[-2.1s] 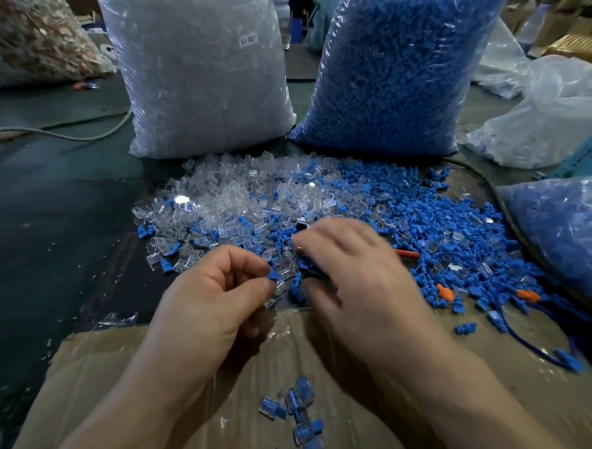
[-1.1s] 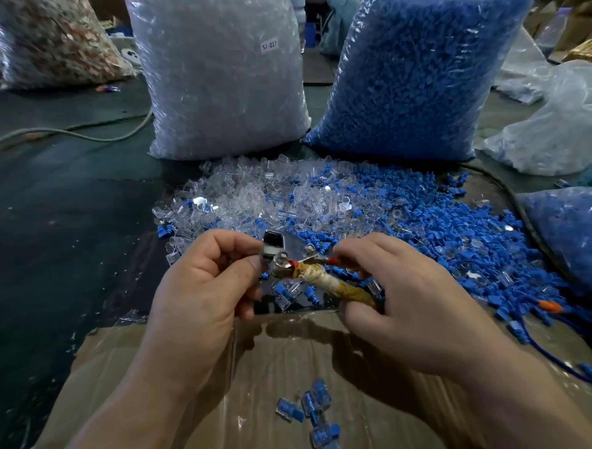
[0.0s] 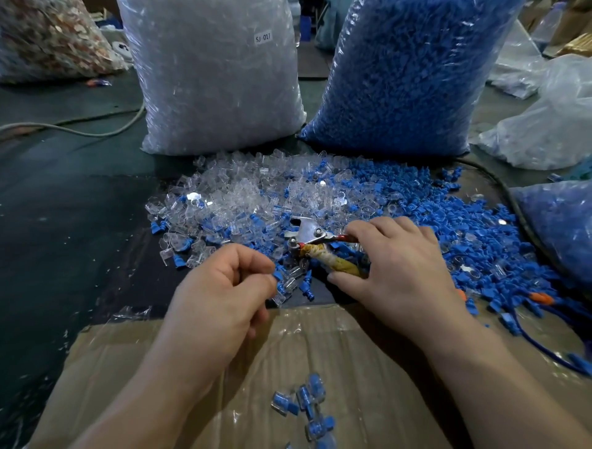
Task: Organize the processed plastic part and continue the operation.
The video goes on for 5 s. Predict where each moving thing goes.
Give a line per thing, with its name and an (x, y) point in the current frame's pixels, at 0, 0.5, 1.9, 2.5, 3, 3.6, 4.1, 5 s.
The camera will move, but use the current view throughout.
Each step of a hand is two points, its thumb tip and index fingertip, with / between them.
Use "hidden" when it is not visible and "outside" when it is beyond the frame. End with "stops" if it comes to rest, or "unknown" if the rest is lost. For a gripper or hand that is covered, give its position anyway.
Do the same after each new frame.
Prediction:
blue and clear plastic part: (277, 276) (300, 277) (298, 378) stops
blue and clear plastic part: hidden hidden hidden hidden hidden (288, 272) (276, 267) (261, 253)
left hand: (269, 278)/(277, 273) (292, 266)/(302, 265) (288, 292)/(275, 287) (273, 277)/(278, 260) (272, 271)/(274, 270) (284, 275)/(293, 268) (274, 276)/(278, 263) (255, 263)/(259, 249)
right hand: (324, 272)/(341, 228) (301, 277)/(310, 288) (290, 282)/(304, 286) (297, 259)/(309, 273) (293, 275)/(309, 281) (296, 280)/(286, 276) (328, 279)/(343, 221) (347, 277)/(332, 235)

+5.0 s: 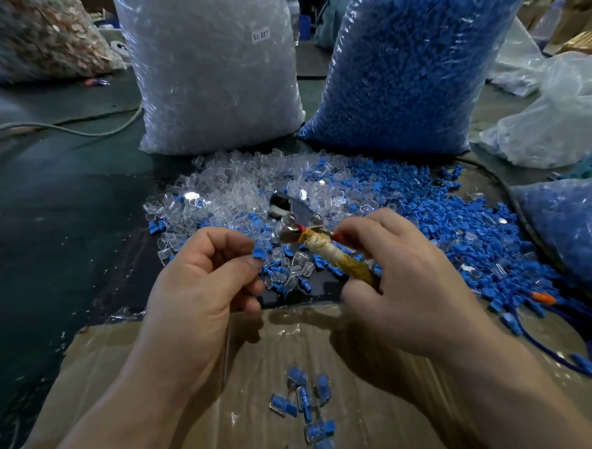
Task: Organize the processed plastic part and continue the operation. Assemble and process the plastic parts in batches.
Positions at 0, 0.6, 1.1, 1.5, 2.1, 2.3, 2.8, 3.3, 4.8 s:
pliers with red and taped handles: (324, 243) (316, 272) (327, 252) (318, 253) (326, 248) stops
blue and clear plastic part: (259, 253) (257, 258) (267, 272) (285, 280) (294, 276) (301, 323) (310, 381) stops
left hand: (253, 263)/(256, 248) (250, 269)/(255, 254) (260, 276)/(269, 265) (283, 279)/(288, 260) (291, 263)/(292, 282) (307, 336)/(304, 311) (276, 282)/(270, 256) (279, 294)/(275, 287) (285, 287)/(290, 279)
right hand: (345, 277)/(330, 234) (337, 302)/(316, 251) (333, 279)/(342, 235) (306, 273)/(320, 246) (292, 275)/(305, 307) (317, 302)/(341, 331) (277, 288)/(295, 267) (316, 286)/(308, 292) (332, 273)/(348, 213)

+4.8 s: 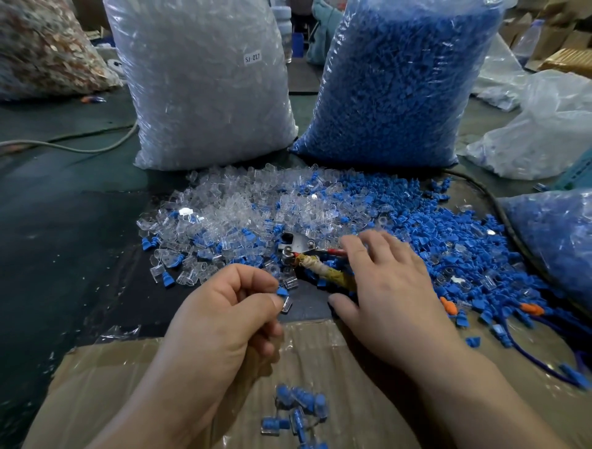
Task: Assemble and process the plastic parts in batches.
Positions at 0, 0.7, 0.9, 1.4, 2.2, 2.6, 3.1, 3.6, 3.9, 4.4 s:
pliers with red and taped handles: (320, 263) (315, 252) (306, 285) (309, 290) (318, 271) (324, 267) stops
blue and clear plastic part: (282, 293) (256, 272) (251, 275) (253, 280) (276, 296) (283, 295) (304, 323) (306, 402) stops
left hand: (277, 302)/(281, 295) (246, 278)/(252, 269) (248, 276)/(251, 268) (244, 279)/(256, 274) (270, 294)/(277, 285) (270, 280)/(279, 282) (293, 329)/(302, 312) (285, 334)/(274, 327) (271, 314)/(262, 282) (273, 306)/(277, 297)
right hand: (324, 287)/(338, 227) (334, 289)/(325, 237) (328, 313)/(311, 257) (321, 320)/(304, 267) (306, 283)/(324, 252) (290, 290)/(298, 307) (311, 319)/(323, 348) (266, 329)/(296, 299) (261, 313)/(286, 294) (275, 295)/(292, 301)

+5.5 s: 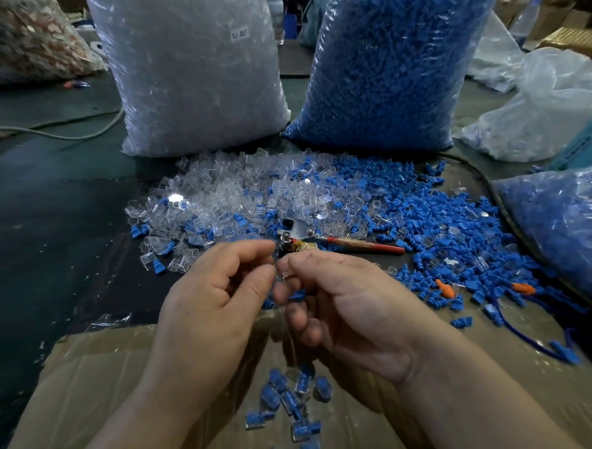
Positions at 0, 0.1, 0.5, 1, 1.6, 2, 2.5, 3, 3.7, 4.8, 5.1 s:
pliers with red and taped handles: (317, 243) (317, 243) (317, 243) (317, 243) (317, 243) (317, 243) (316, 249) (317, 224) (300, 266) (316, 253) (315, 252)
blue and clear plastic part: (280, 268) (283, 276) (278, 277) (258, 257) (264, 266) (271, 273) (263, 272) (257, 262) (246, 251) (273, 282) (276, 279)
left hand: (273, 269)/(283, 252) (281, 276)/(283, 258) (289, 284)/(280, 269) (246, 271)/(253, 268) (259, 271)/(262, 261) (267, 280)/(273, 271) (259, 280)/(264, 267) (251, 269)/(256, 257) (238, 260)/(245, 249) (264, 282)/(275, 269) (267, 280)/(275, 271)
right hand: (285, 257)/(271, 270) (279, 264)/(272, 279) (279, 271)/(273, 281) (297, 253)/(282, 258) (292, 261)/(292, 249) (275, 275)/(268, 272) (317, 268)/(333, 214) (330, 256)/(336, 202) (315, 295)/(300, 244) (306, 278)/(322, 231) (283, 280)/(296, 270)

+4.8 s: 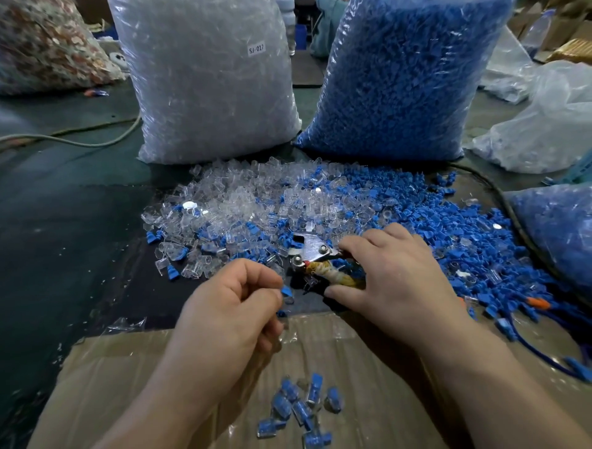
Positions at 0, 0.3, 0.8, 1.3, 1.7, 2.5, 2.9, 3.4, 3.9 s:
blue and clear plastic part: (286, 292) (288, 289) (286, 284) (282, 365) (292, 382) stops
blue and clear plastic part: hidden hidden hidden hidden hidden hidden (293, 276) (274, 271) (289, 280)
left hand: (276, 291)/(288, 278) (279, 289)/(287, 281) (277, 282)/(284, 295) (284, 359)/(290, 346) (266, 306)/(262, 308) (278, 294)/(281, 280) (303, 296)/(293, 259) (263, 276)/(265, 265) (278, 279)/(284, 272)
right hand: (318, 288)/(333, 240) (296, 290)/(308, 280) (287, 292)/(302, 312) (291, 329)/(315, 328) (292, 323)/(308, 323) (286, 270)/(286, 289) (290, 273)/(271, 285) (320, 285)/(302, 268) (309, 269)/(303, 267)

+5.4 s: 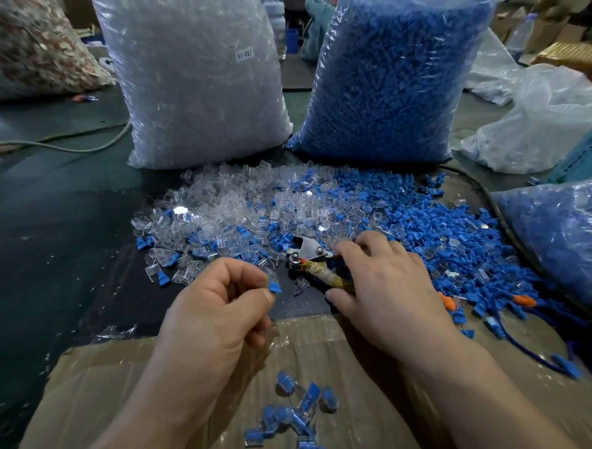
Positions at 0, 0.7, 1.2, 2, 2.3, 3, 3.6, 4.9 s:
pliers with red and taped handles: (326, 265) (306, 286) (306, 290) (312, 286) (313, 273) (335, 262) stops
blue and clear plastic part: (274, 288) (249, 275) (251, 277) (250, 272) (267, 291) (279, 284) (278, 345) hidden
left hand: (267, 294)/(270, 282) (242, 282)/(245, 276) (245, 285)/(248, 275) (241, 277)/(244, 269) (259, 296)/(265, 288) (267, 272)/(275, 290) (276, 336)/(280, 332) (255, 235)/(215, 204)
right hand: (317, 285)/(333, 240) (320, 312)/(303, 261) (312, 316)/(295, 265) (312, 306)/(305, 275) (305, 302)/(315, 253) (285, 289)/(293, 298) (283, 313)/(304, 330) (265, 307)/(287, 252)

